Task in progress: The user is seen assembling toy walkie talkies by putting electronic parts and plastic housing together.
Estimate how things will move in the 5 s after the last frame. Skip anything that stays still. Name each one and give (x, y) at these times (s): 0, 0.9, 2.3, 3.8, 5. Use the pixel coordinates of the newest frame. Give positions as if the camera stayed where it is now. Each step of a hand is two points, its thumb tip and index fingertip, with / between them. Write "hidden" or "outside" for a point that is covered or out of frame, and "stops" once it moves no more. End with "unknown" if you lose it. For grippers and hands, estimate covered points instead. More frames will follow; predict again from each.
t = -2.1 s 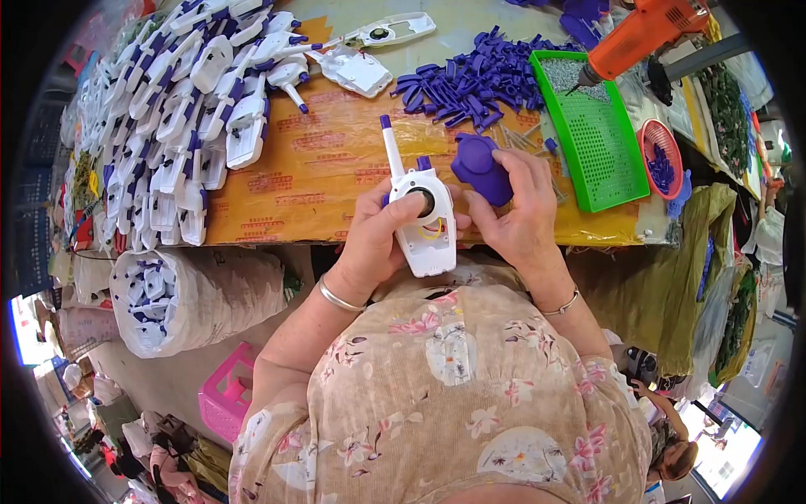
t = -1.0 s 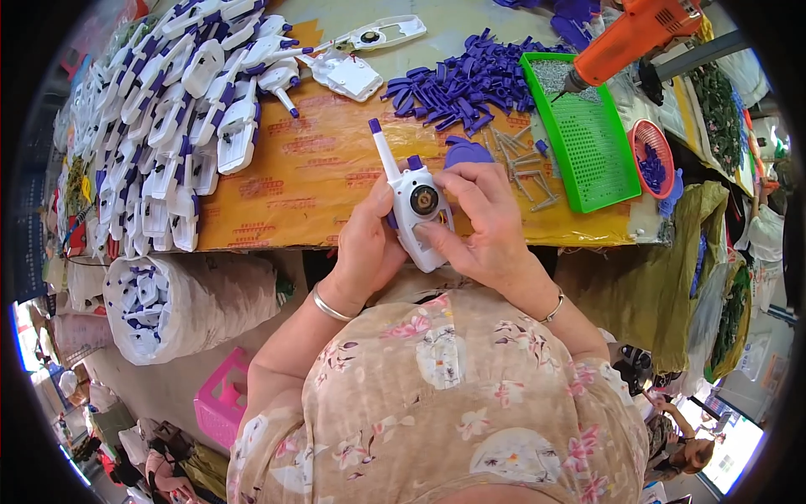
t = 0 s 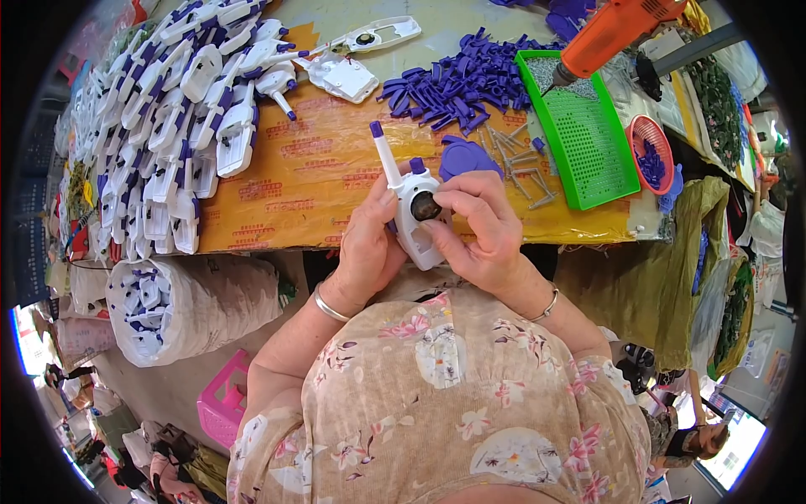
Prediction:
white toy walkie talkie with purple antenna tip: (421, 218) (399, 203) (371, 195) (389, 189) (404, 199)
purple plastic cover: (467, 159) (467, 159) (467, 159) (409, 201) (406, 210)
small round black speaker: (426, 205) (476, 182) (443, 188) hidden hidden
left hand: (388, 191)/(411, 162) (371, 179)/(399, 163) (351, 171)/(375, 159) (349, 173)/(380, 148) (412, 231)/(401, 171)
right hand: (435, 221)/(441, 197) (483, 180)/(477, 174) (449, 198)/(446, 184) (415, 238)/(428, 180) (430, 222)/(431, 179)

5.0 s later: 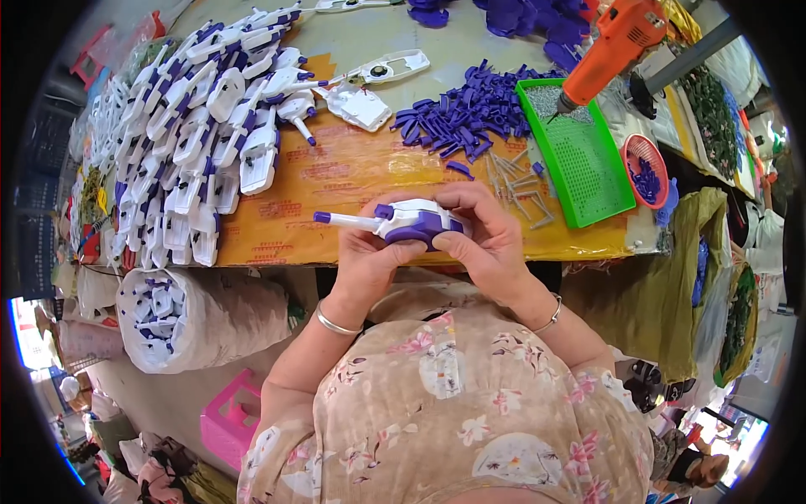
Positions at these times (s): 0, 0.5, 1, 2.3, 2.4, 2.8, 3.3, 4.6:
white toy walkie talkie with purple antenna tip: (416, 219) (411, 238) (424, 215) (443, 213) (453, 214) (439, 210) (238, 15) hidden
purple plastic cover: (417, 231) (419, 250) (428, 229) (442, 213) (454, 215) (440, 211) (241, 14) hidden
left hand: (423, 249)/(413, 195) (420, 271)/(410, 213) (434, 247)/(406, 170) (431, 244)/(435, 225) (444, 249)/(445, 229) (443, 249)/(440, 219) (232, 36)/(221, 28) (372, 90)/(373, 74)
right hand: (439, 240)/(440, 201) (432, 263)/(438, 217) (440, 237)/(443, 197) (460, 209)/(454, 192) (467, 209)/(461, 187) (455, 206)/(450, 185) (446, 200)/(445, 191) (435, 208)/(437, 202)

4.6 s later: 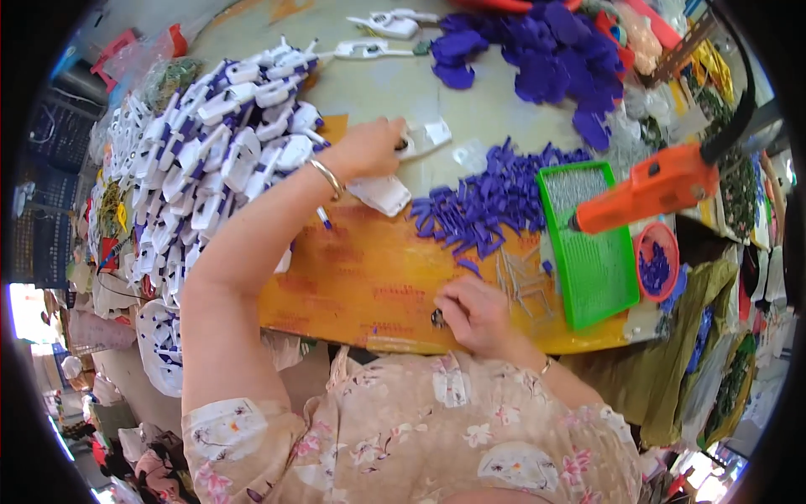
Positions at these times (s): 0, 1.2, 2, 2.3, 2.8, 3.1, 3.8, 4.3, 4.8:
small round black speaker: (440, 318) (610, 303) (628, 312) (531, 331) hidden hidden hidden hidden hidden
white front shell with speaker: (419, 140) (460, 335) (485, 313) (534, 338) (454, 339) (459, 337) (456, 341) (506, 314) (505, 314)
white back shell: (380, 193) (417, 343) (440, 332) hidden hidden hidden hidden (452, 337) (457, 325)
left hand: (391, 156)/(393, 135) (410, 317)/(447, 273) (440, 301)/(484, 270) (515, 335)/(519, 323) (203, 278)/(207, 276) (147, 282)/(149, 281) (122, 305)/(123, 299) (389, 330)/(387, 305) (461, 339)/(453, 285)
right hand: (442, 301)/(445, 297) (600, 310)/(615, 305) (616, 318)/(648, 306) (525, 333)/(548, 309) (457, 326)/(448, 302) (456, 327)/(453, 321) (457, 332)/(452, 327) (527, 326)/(529, 320) (516, 334)/(531, 298)

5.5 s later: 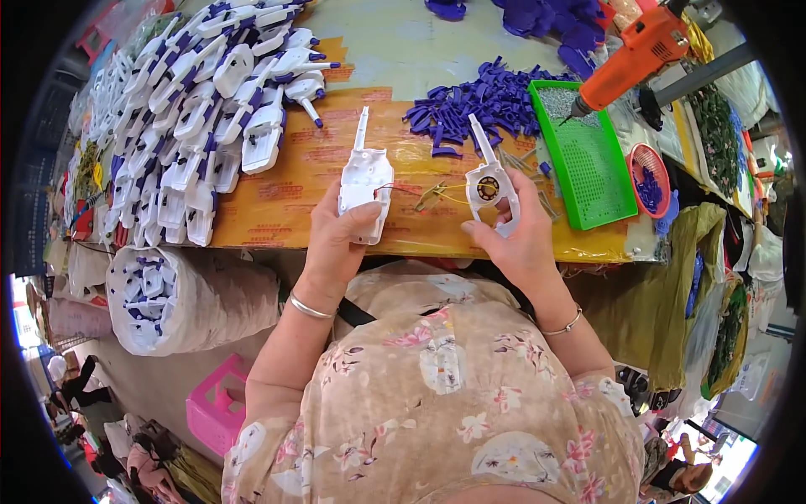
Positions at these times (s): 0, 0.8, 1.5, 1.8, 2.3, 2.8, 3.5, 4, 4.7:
white front shell with speaker: (491, 193) (480, 185) (475, 214) (422, 217) (371, 218) (378, 230) (407, 238) (478, 254) (464, 229)
white back shell: (365, 192) (400, 189) (400, 189) (400, 189) (400, 189) (400, 189) (400, 189) (400, 189) (420, 197)
small yellow-green circuit board: (429, 195) (442, 198) (424, 221) (417, 231) (406, 245) (430, 217) (450, 203) (451, 185) (452, 161)
left hand: (374, 205)/(365, 168) (377, 204)/(354, 169) (436, 191)/(452, 187) (376, 165)/(397, 167) (341, 163)/(362, 169) (329, 170)/(374, 181) (413, 213)/(422, 177) (474, 218)/(469, 160) (401, 189)/(393, 178)
right hand: (474, 225)/(504, 172) (455, 223)/(486, 155) (483, 235)/(487, 172) (467, 219)/(464, 188) (423, 268)/(426, 237) (441, 228)/(439, 210) (454, 192)/(453, 182) (462, 175)/(453, 160) (469, 162)/(464, 153)

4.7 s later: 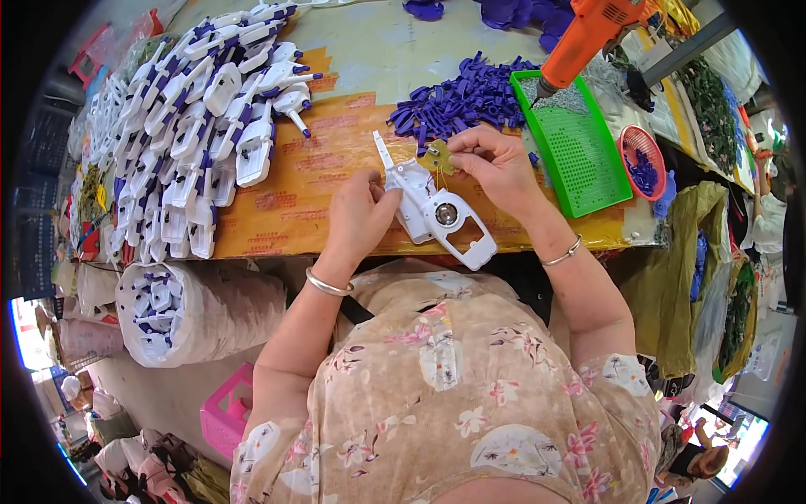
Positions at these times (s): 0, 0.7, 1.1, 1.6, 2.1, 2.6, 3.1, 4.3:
white front shell with speaker: (455, 224) (482, 174) (452, 199) (459, 208) (450, 227) (469, 215) (463, 220) (458, 244)
white back shell: (411, 197) (427, 141) (409, 194) (420, 208) (417, 209) (420, 211) (433, 210) (426, 225)
small yellow-green circuit board: (438, 159) (473, 141) (448, 158) (444, 179) (448, 191) (456, 182) (440, 191) (426, 199)
left hand: (391, 190)/(383, 180) (388, 135)/(390, 126) (389, 155)/(416, 155) (415, 215)/(428, 178) (416, 211)/(429, 182) (414, 212)/(428, 184) (414, 204)/(429, 178) (417, 213)/(436, 189)
right hand: (455, 158)/(449, 150) (480, 123)/(477, 113) (459, 145)/(459, 140) (460, 174)/(463, 169) (459, 179)/(464, 174) (468, 166)/(469, 166) (456, 178)/(458, 177) (442, 194)/(454, 192)

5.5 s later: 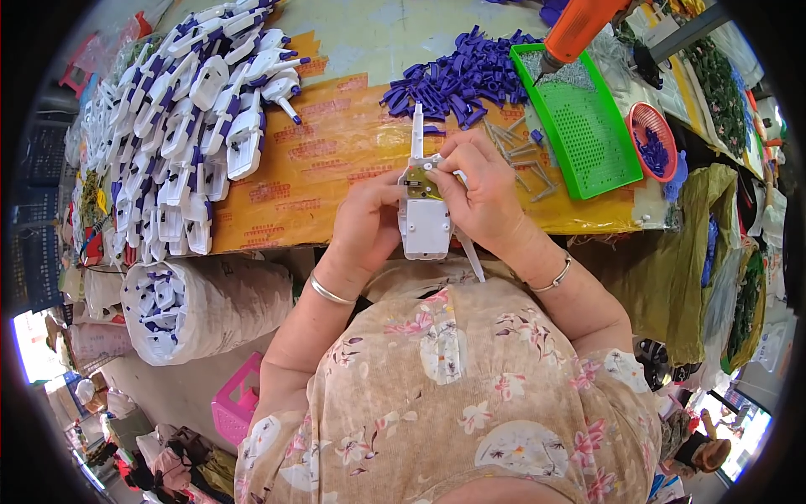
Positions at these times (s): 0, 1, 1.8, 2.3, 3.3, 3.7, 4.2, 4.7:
white front shell with speaker: (461, 234) (465, 198) (460, 195) (460, 195) (459, 195) (463, 197) (470, 210) (471, 209)
white back shell: (424, 213) (423, 202) (419, 194) (417, 195) (416, 195) (424, 197) (432, 199) (434, 199)
small yellow-green circuit board: (422, 184) (420, 175) (417, 168) (415, 169) (415, 168) (423, 171) (430, 172) (432, 172)
orange electric screwdriver: (582, 23) (569, 9) (674, 94) (676, 129) (671, 140) (686, 150) (577, 127) (560, 126)
left hand: (402, 191)/(428, 171) (421, 181)/(438, 167) (413, 174)/(426, 158) (410, 175)/(425, 159) (411, 174)/(424, 160) (420, 176)/(433, 163) (428, 173)/(441, 163) (431, 177)/(444, 168)
right hand: (438, 175)/(451, 172) (553, 13)/outside (661, 128)/(640, 78) (640, 118)/(645, 120) (634, 122)/(641, 137) (636, 126)/(639, 133) (445, 173)/(484, 121) (433, 162)/(475, 126)

